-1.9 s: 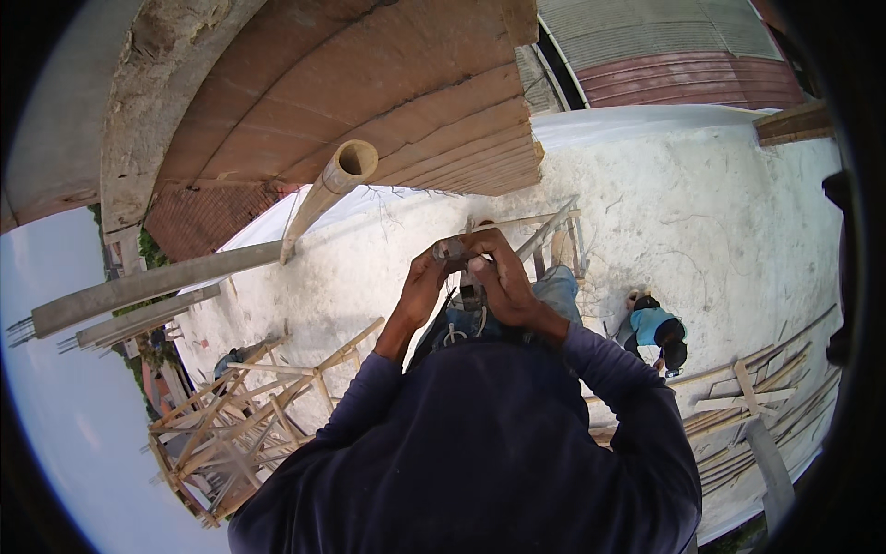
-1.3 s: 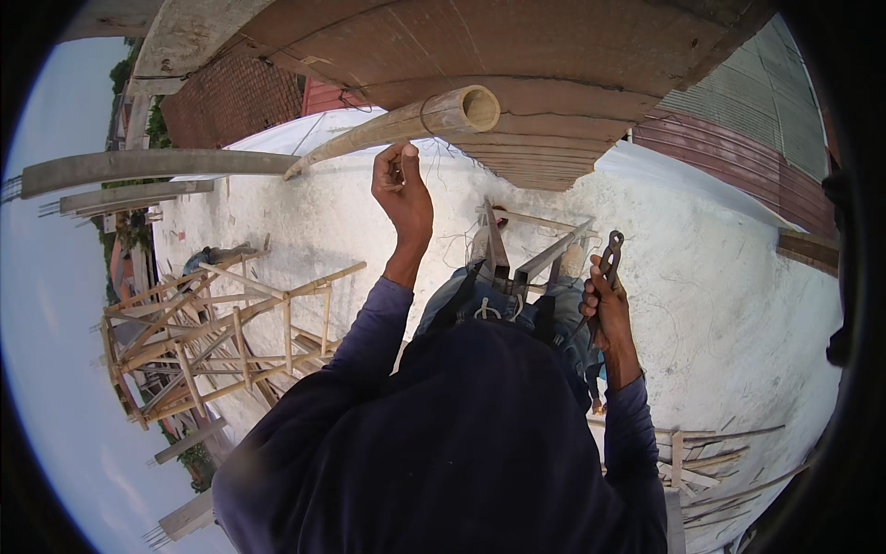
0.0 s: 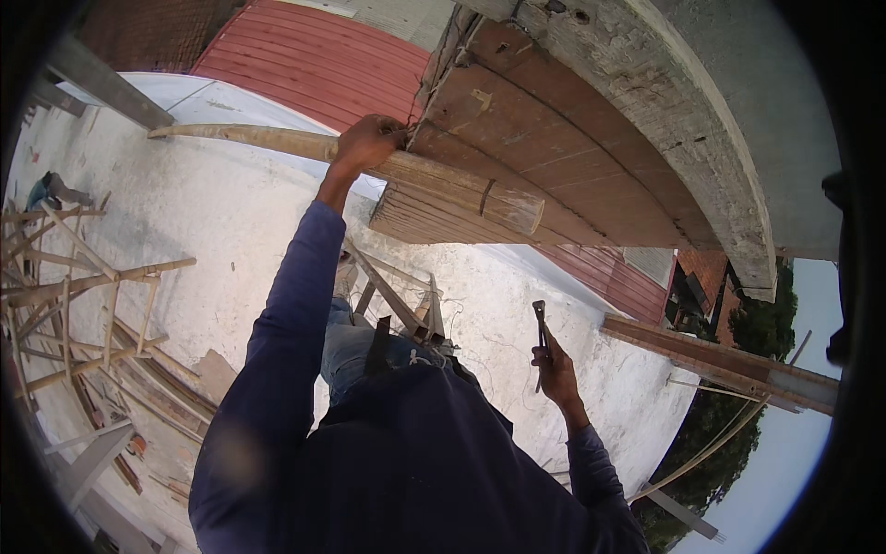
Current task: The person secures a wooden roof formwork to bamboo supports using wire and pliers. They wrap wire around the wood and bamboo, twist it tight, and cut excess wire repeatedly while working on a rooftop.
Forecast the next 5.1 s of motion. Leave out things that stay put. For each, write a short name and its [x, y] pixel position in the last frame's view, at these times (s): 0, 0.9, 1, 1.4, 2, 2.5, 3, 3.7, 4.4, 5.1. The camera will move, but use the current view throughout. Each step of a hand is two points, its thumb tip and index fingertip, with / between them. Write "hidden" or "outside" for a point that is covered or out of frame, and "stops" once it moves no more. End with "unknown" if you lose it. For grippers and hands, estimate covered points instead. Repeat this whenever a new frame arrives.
metal pincer pliers: [540, 337] [574, 261] [573, 260] [566, 263] [561, 282] [559, 277] [562, 264] [567, 279] [555, 277] [548, 270]
thin tie wire: [413, 127] [498, 207] [498, 208] [509, 206] [528, 223] [550, 239] [553, 236] [565, 239] [559, 233] [553, 232]
left hand: [403, 137]/[400, 134] [358, 125]/[359, 119] [356, 124]/[358, 117] [352, 120]/[355, 116] [403, 242]/[394, 245] [551, 249]/[540, 254] [553, 250]/[535, 262] [561, 240]/[546, 265] [571, 271]/[571, 289] [567, 284]/[553, 295]
right hand: [539, 354]/[544, 327] [589, 295]/[585, 259] [585, 292]/[585, 260] [567, 281]/[572, 280] [552, 302]/[559, 294] [562, 298]/[544, 293] [561, 295]/[566, 273] [566, 290]/[558, 312] [553, 298]/[540, 305] [544, 299]/[533, 306]

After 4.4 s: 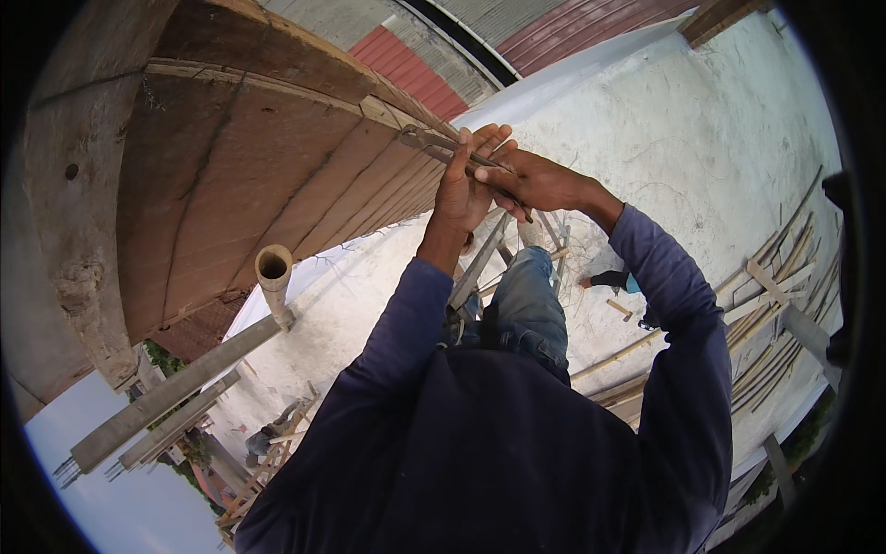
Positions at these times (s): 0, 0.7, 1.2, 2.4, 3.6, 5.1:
metal pincer pliers: [460, 155] [451, 156] [453, 146] [456, 159] [460, 185] [457, 139]
left hand: [461, 130]/[499, 131] [483, 139]/[496, 159] [481, 124]/[506, 132] [494, 198]/[491, 165] [483, 229]/[481, 192] [470, 207]/[449, 178]
right hand: [482, 174]/[494, 185] [481, 183]/[493, 191] [506, 173]/[510, 150] [488, 182]/[480, 182] [491, 203]/[478, 205] [508, 144]/[509, 129]

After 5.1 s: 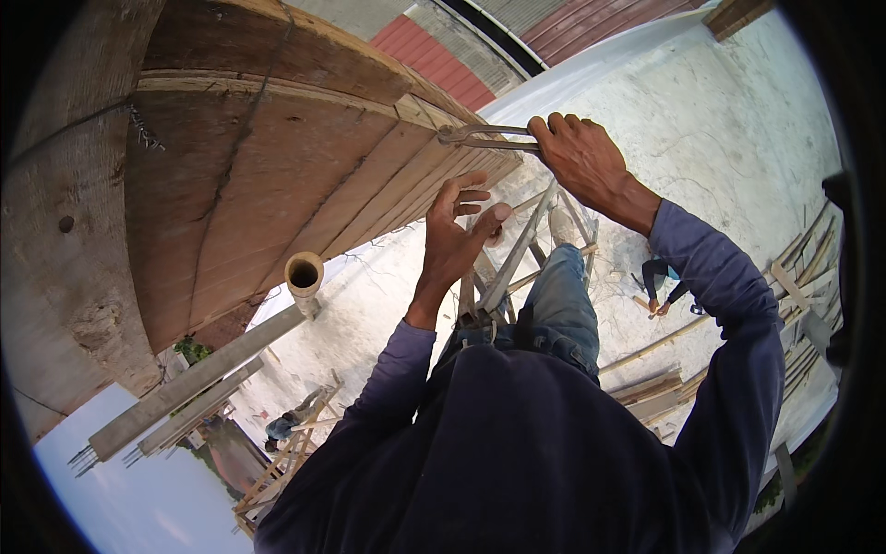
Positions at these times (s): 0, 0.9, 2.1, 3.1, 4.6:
metal pincer pliers: [493, 137] [470, 139] [489, 132] [479, 142] [489, 145]
thin tie wire: [436, 136] [419, 147] [432, 135] [428, 144] [436, 136]
left hand: [508, 211]/[485, 178] [412, 153]/[390, 131] [359, 352]/[319, 332] [108, 205]/[21, 291] [117, 194]/[28, 266]
right hand: [546, 144]/[546, 128] [511, 133]/[506, 120] [548, 142]/[530, 117] [518, 149]/[528, 139] [543, 166]/[538, 143]

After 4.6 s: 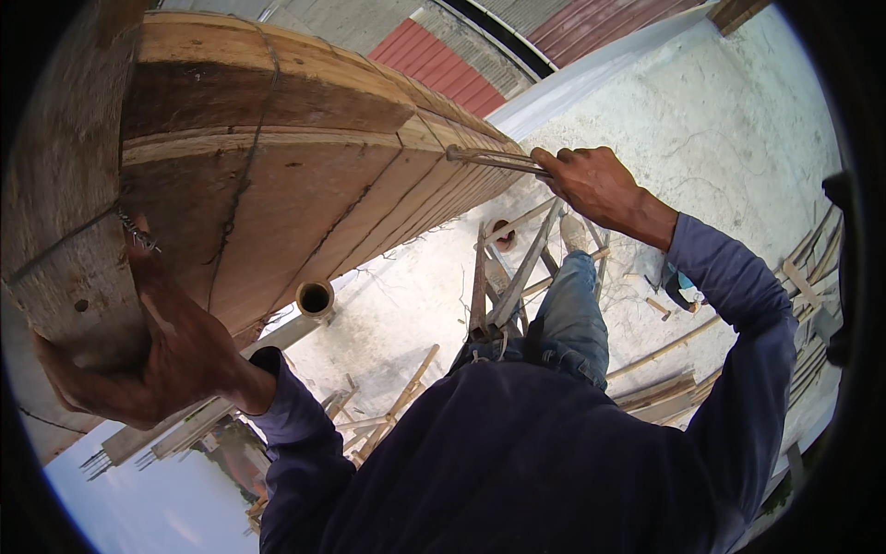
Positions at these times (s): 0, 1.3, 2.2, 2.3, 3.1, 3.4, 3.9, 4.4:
metal pincer pliers: [497, 161] [480, 170] [500, 173] [497, 169] [488, 156] [476, 164] [471, 169] [484, 165]
thin tie wire: [443, 152] [431, 167] [443, 156] [442, 156] [437, 163] [430, 172] [426, 179] [435, 167]
left hand: [126, 239]/[46, 314] [109, 254]/[36, 342] [128, 238]/[43, 319] [130, 237]/[43, 318] [119, 255]/[41, 342] [94, 273]/[35, 368] [80, 289]/[34, 378] [96, 275]/[39, 366]
right hand: [552, 181]/[547, 157] [513, 179]/[520, 170] [520, 215]/[534, 215] [530, 218]/[538, 199] [521, 163]/[522, 153] [509, 161]/[509, 153] [503, 161]/[502, 155] [514, 172]/[523, 172]

